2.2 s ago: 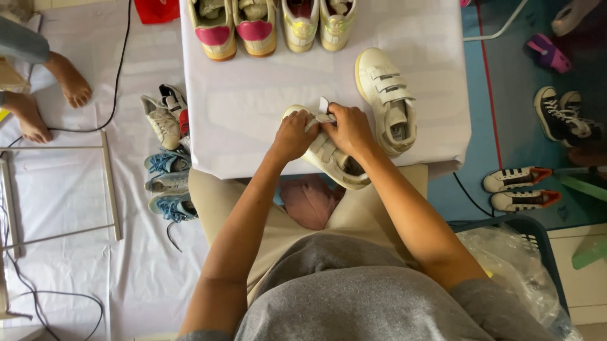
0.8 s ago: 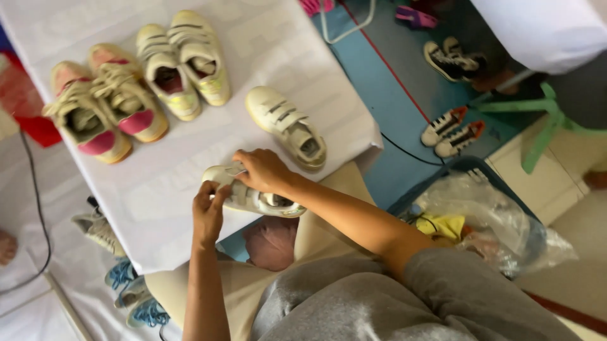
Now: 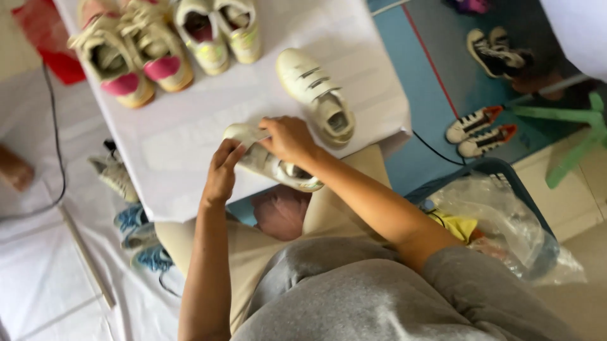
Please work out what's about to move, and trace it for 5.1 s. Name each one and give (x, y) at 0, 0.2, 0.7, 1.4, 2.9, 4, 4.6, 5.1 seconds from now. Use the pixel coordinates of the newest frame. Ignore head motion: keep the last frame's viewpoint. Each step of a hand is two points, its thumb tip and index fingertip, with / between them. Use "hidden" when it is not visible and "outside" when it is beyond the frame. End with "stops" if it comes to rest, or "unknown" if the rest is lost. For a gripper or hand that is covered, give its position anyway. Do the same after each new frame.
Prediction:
white velcro-strap sneaker: (271, 158) (270, 158) (269, 157) (279, 136) (273, 142) stops
left hand: (242, 147)/(243, 151) (236, 150)/(237, 153) (262, 156)/(260, 153) (281, 130)/(277, 120) (259, 138)/(252, 133) (258, 152)/(252, 135) (257, 153)/(253, 148) (281, 148)/(273, 144)
right hand: (261, 141)/(260, 132) (264, 138)/(259, 130) (257, 131)/(256, 125) (284, 112)/(285, 101) (276, 119)/(285, 111) (276, 117)/(285, 112) (283, 112)/(286, 110) (286, 122)/(301, 117)

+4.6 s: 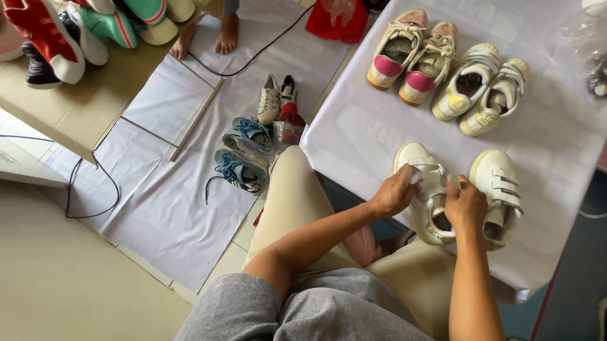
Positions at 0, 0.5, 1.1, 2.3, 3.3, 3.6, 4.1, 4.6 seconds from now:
left hand: (413, 184)/(417, 179) (436, 200)/(432, 192) (447, 198)/(443, 190) (419, 203)/(425, 186) (401, 175)/(409, 172) (417, 191)/(434, 195) (436, 174)/(447, 158) (441, 171)/(458, 146)
right hand: (454, 182)/(453, 182) (450, 189)/(460, 197) (458, 190)/(464, 195) (462, 188)/(462, 187) (456, 205)/(450, 210) (441, 199)/(449, 193) (441, 182)/(442, 174) (447, 181)/(445, 189)

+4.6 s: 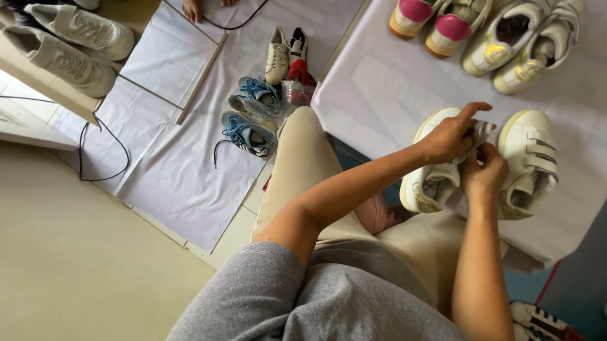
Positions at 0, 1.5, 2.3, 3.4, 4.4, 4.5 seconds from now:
white velcro-strap sneaker: (439, 159) (432, 160) (435, 158) (435, 175) (435, 169) (433, 169)
left hand: (467, 138)/(489, 109) (453, 152)/(461, 137) (457, 146)/(472, 130) (454, 162)/(468, 157) (458, 157)/(468, 152) (458, 157)/(468, 152)
right hand: (472, 148)/(468, 157) (474, 147)/(469, 142) (473, 146)/(471, 140) (475, 165)/(464, 167) (470, 161)/(465, 157) (470, 160)/(463, 156)

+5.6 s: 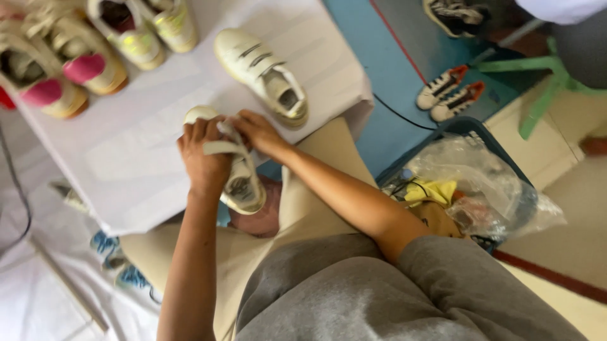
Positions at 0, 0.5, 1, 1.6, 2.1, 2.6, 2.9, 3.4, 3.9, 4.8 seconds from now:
white velcro-strap sneaker: (226, 160) (223, 157) (221, 156) (221, 157) (224, 157) (226, 158) (227, 158) (224, 161) (213, 165) (210, 166)
left hand: (229, 137)/(225, 122) (223, 134)/(221, 116) (224, 139)/(222, 122) (222, 135)/(222, 123) (226, 127)/(220, 126) (225, 130)/(222, 130) (224, 131)/(223, 129) (223, 132)/(221, 129) (222, 177)/(205, 157) (234, 180)/(210, 162)
right hand: (232, 118)/(233, 127) (237, 112)/(241, 123) (236, 113)/(239, 123) (238, 112)/(238, 123) (232, 123)/(238, 128) (236, 122)/(234, 125) (238, 113)/(240, 123) (235, 123)/(235, 126) (213, 175)/(217, 117) (229, 148)/(227, 138)

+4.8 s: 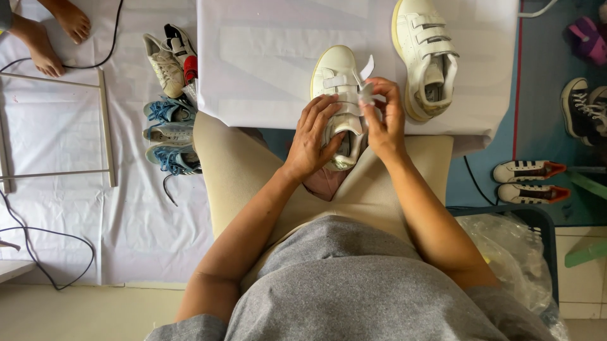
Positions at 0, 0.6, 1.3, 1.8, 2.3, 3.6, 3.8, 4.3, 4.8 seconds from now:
white velcro-strap sneaker: (337, 107) (337, 106) (338, 108) (338, 107) (341, 108) (333, 93) (334, 94) (343, 101) (345, 104)
left hand: (344, 132)/(342, 104) (344, 132)/(341, 106) (340, 132)/(343, 103) (339, 132)/(341, 116) (357, 130)/(357, 122) (329, 118)/(333, 108) (332, 115)/(332, 109) (337, 93)/(341, 71) (339, 100)/(329, 59)
right hand: (364, 101)/(369, 92) (351, 116)/(354, 102) (353, 148)/(342, 112) (345, 144)/(346, 107) (368, 131)/(364, 92) (347, 117)/(344, 108) (345, 119)/(375, 87) (364, 77)/(367, 67) (356, 73)/(358, 67)

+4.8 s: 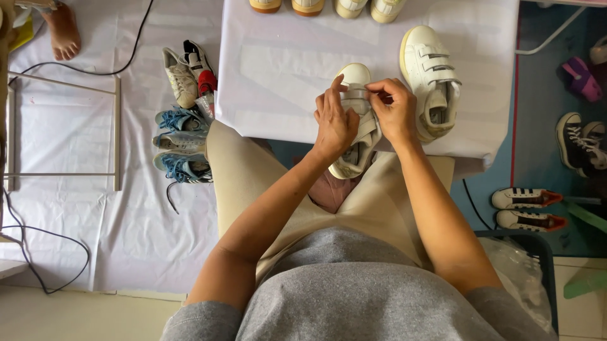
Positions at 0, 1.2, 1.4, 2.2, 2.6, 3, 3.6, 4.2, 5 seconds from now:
white velcro-strap sneaker: (354, 120) (353, 121) (353, 121) (350, 121) (350, 121) (352, 122) (347, 127) (346, 128) (342, 128)
left hand: (349, 117)/(342, 79) (351, 114)/(346, 97) (355, 112)/(346, 96) (344, 128)/(349, 103) (342, 123)/(351, 107) (357, 123)/(370, 122) (351, 123)/(353, 115) (333, 79)/(345, 87) (347, 108)/(352, 99)
right hand: (365, 93)/(367, 88) (360, 99)/(357, 97) (361, 100)/(357, 99) (370, 123)/(364, 113) (376, 121)/(376, 102) (384, 118)/(379, 100) (363, 113)/(360, 102) (361, 115)/(357, 103) (359, 117)/(358, 108)

